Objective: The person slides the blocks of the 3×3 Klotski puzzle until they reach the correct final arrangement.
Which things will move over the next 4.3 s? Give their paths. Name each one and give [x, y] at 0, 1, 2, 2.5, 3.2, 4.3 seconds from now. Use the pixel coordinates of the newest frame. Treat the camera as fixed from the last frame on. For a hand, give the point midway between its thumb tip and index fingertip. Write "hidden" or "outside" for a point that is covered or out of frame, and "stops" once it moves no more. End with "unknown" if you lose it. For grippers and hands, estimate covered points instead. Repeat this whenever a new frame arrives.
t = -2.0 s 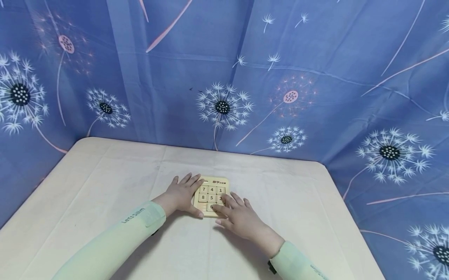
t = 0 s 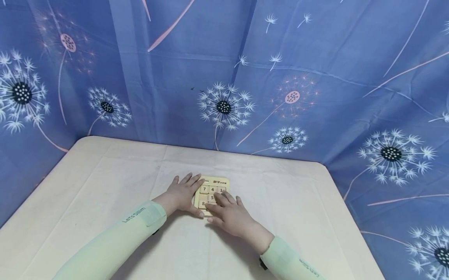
right hand: [209, 212] [209, 214] [210, 194] [210, 193] [209, 194] [210, 200]

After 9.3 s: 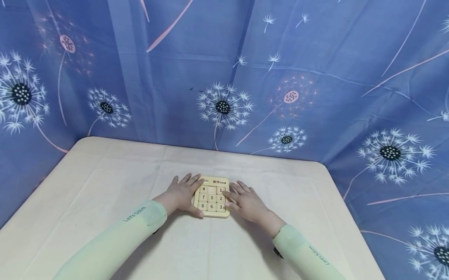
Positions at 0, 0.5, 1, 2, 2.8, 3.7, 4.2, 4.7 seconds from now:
right hand: [226, 198] [224, 197] [222, 197] [218, 197] [224, 200] [226, 207] [226, 206] [225, 202]

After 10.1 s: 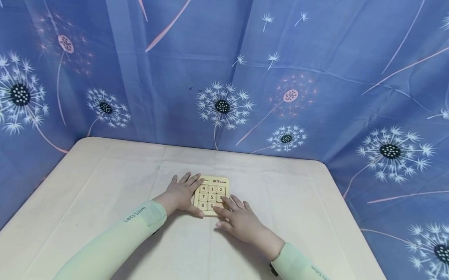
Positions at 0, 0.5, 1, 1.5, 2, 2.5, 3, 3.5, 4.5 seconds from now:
right hand: [217, 216] [221, 215] [226, 215] [227, 215] [227, 215] [214, 215] [209, 215] [213, 214] [218, 214]

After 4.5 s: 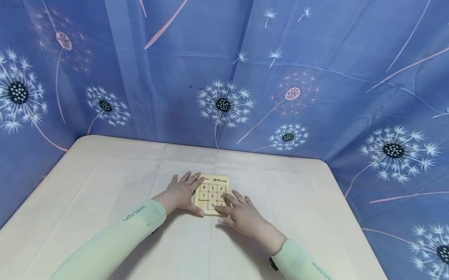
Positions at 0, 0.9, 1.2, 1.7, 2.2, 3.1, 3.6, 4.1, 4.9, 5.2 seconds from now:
right hand: [219, 214] [211, 201] [209, 199] unknown

